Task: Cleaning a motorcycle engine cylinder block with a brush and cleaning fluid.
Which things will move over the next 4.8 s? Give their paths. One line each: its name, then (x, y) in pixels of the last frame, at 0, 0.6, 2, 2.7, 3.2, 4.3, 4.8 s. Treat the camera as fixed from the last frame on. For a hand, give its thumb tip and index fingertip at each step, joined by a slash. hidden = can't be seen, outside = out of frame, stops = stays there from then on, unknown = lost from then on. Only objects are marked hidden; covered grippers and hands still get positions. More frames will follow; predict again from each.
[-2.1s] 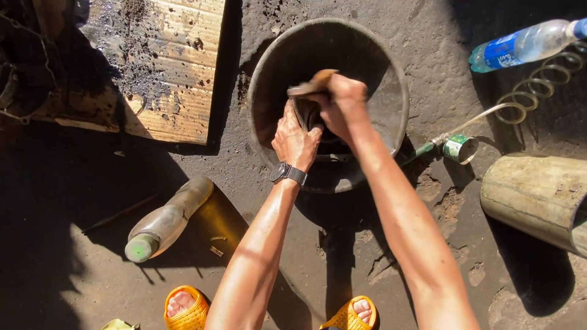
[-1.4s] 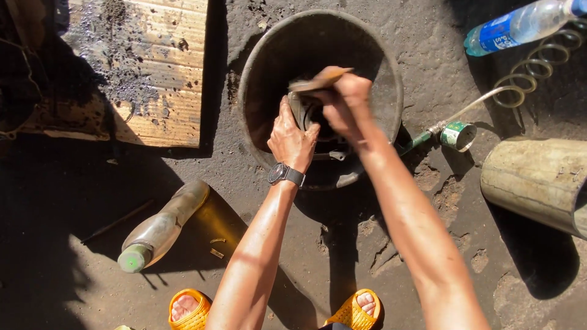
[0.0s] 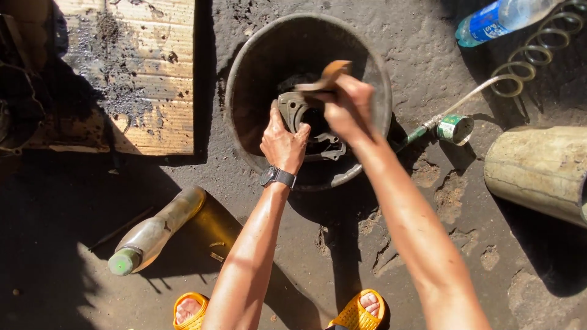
finned metal engine cylinder block: (309, 124) (311, 117) (307, 111) (302, 109) (306, 110) (312, 109) (307, 110)
wooden-handled paintbrush: (326, 78) (374, 110) (409, 160) (313, 80) (313, 78) (356, 61) (304, 55)
left hand: (304, 123)/(272, 99) (301, 118)/(271, 94) (282, 101)/(273, 63) (296, 116)/(266, 93) (299, 117)/(269, 93) (301, 118)/(270, 94) (305, 128)/(266, 113)
right hand: (322, 91)/(318, 81) (355, 117)/(353, 125) (384, 156)/(395, 147) (316, 77)/(312, 86) (312, 80)/(309, 83) (343, 74)/(337, 64) (299, 73)/(292, 60)

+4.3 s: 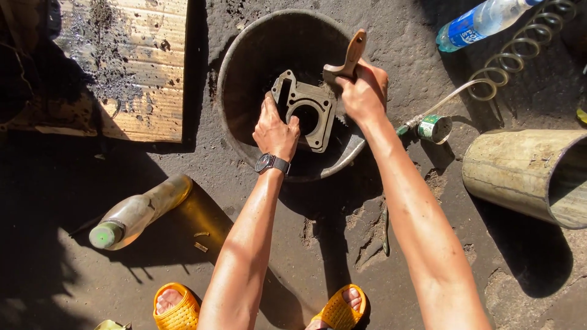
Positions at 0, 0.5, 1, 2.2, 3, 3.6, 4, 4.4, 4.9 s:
finned metal engine cylinder block: (304, 110) (299, 110) (296, 107) (287, 106) (263, 94) (269, 100) (287, 101) (285, 106) (285, 106)
wooden-handled paintbrush: (346, 64) (299, 53) (287, 54) (446, 153) (420, 155) (470, 135) (475, 140) (500, 175) (470, 160)
left hand: (292, 119)/(264, 93) (296, 127)/(259, 110) (292, 130)/(262, 110) (323, 122)/(310, 89) (258, 100)/(237, 93) (275, 112)/(261, 110) (309, 114)/(296, 99) (414, 162)/(425, 113) (410, 143)/(429, 124)
right hand: (334, 75)/(328, 65) (292, 70)/(287, 57) (281, 76)/(279, 69) (424, 148)/(422, 152) (401, 150)/(399, 151) (462, 140)/(463, 143) (462, 149)/(463, 150) (498, 175)/(498, 164) (468, 163)/(467, 163)

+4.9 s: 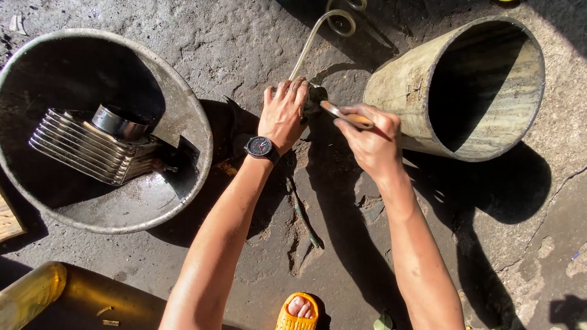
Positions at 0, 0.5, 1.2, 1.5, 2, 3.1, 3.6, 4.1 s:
finned metal engine cylinder block: (96, 145) (96, 145) (108, 136) (109, 120) (110, 127) (115, 125) (118, 127) (124, 130)
wooden-handled paintbrush: (341, 112) (328, 100) (107, 140) (90, 134) (9, 99) (80, 119) (17, 96) (3, 90)
left hand: (298, 109)/(303, 80) (310, 118)/(306, 85) (108, 162)/(31, 141) (130, 164)/(24, 118) (124, 167)/(19, 116) (132, 165)/(27, 118) (136, 167)/(29, 117) (143, 173)/(38, 119)
right hand: (340, 115)/(340, 117) (325, 113)/(326, 103) (101, 146)/(97, 138) (92, 151)/(73, 136) (10, 118)/outside (70, 125)/(70, 115) (20, 108)/(5, 93) (23, 111)/(0, 98)

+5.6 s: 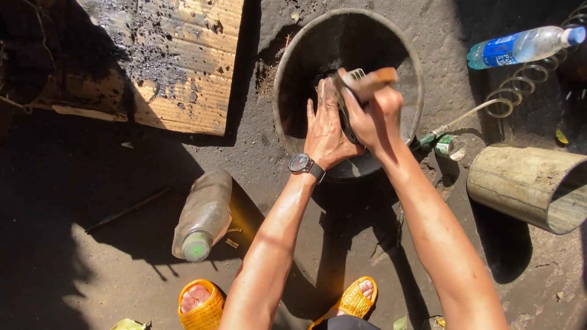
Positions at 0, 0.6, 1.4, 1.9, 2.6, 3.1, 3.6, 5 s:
finned metal engine cylinder block: (349, 103) (358, 109) (355, 109) (354, 107) (361, 107) (362, 105) (354, 115) (361, 106)
wooden-handled paintbrush: (362, 82) (429, 119) (407, 131) (369, 108) (384, 129) (382, 128) (350, 64) (392, 133)
right hand: (345, 88)/(347, 82) (393, 113)/(404, 102) (386, 137)/(392, 115) (362, 115)/(363, 104) (373, 131)/(377, 120) (367, 126)/(369, 117) (342, 67)/(343, 61) (384, 135)/(386, 128)

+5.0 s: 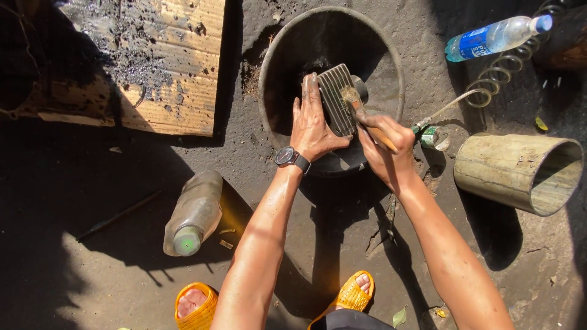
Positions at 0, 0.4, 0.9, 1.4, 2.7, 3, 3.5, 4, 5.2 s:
finned metal engine cylinder block: (338, 99) (340, 103) (337, 107) (332, 101) (356, 114) (356, 114) (359, 102) (359, 101) (371, 105)
wooden-handled paintbrush: (366, 122) (370, 133) (353, 81) (339, 81) (394, 171) (399, 178) (387, 177) (385, 178) (395, 91)
left hand: (347, 141)/(310, 75) (347, 147)/(312, 79) (349, 148)/(313, 80) (344, 144)/(311, 76) (316, 105)/(354, 80) (321, 70)/(332, 36) (346, 99)/(292, 76) (311, 124)/(315, 49) (333, 121)/(320, 77)
right hand: (359, 124)/(360, 117) (363, 140)/(364, 130) (353, 91)/(351, 81) (334, 84)/(336, 80) (384, 167)/(392, 158) (392, 173)/(397, 164) (380, 174)/(386, 164) (377, 175)/(383, 165) (391, 84)/(389, 81)

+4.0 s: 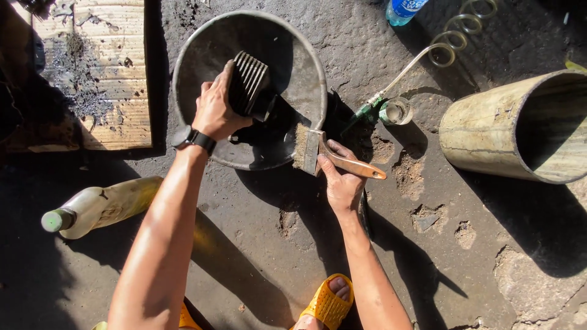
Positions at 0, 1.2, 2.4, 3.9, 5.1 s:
finned metal engine cylinder block: (248, 86) (246, 85) (243, 86) (258, 87) (257, 95)
wooden-handled paintbrush: (336, 159) (316, 64) (285, 147) (335, 63) (424, 126)
left hand: (249, 123)/(221, 57) (258, 114)/(228, 78) (252, 109)/(225, 79) (246, 103)/(232, 84) (244, 109)/(231, 92)
right hand: (321, 157)/(331, 145) (307, 58)/(305, 56) (263, 138)/(266, 137) (320, 56)/(326, 51) (402, 121)/(409, 118)

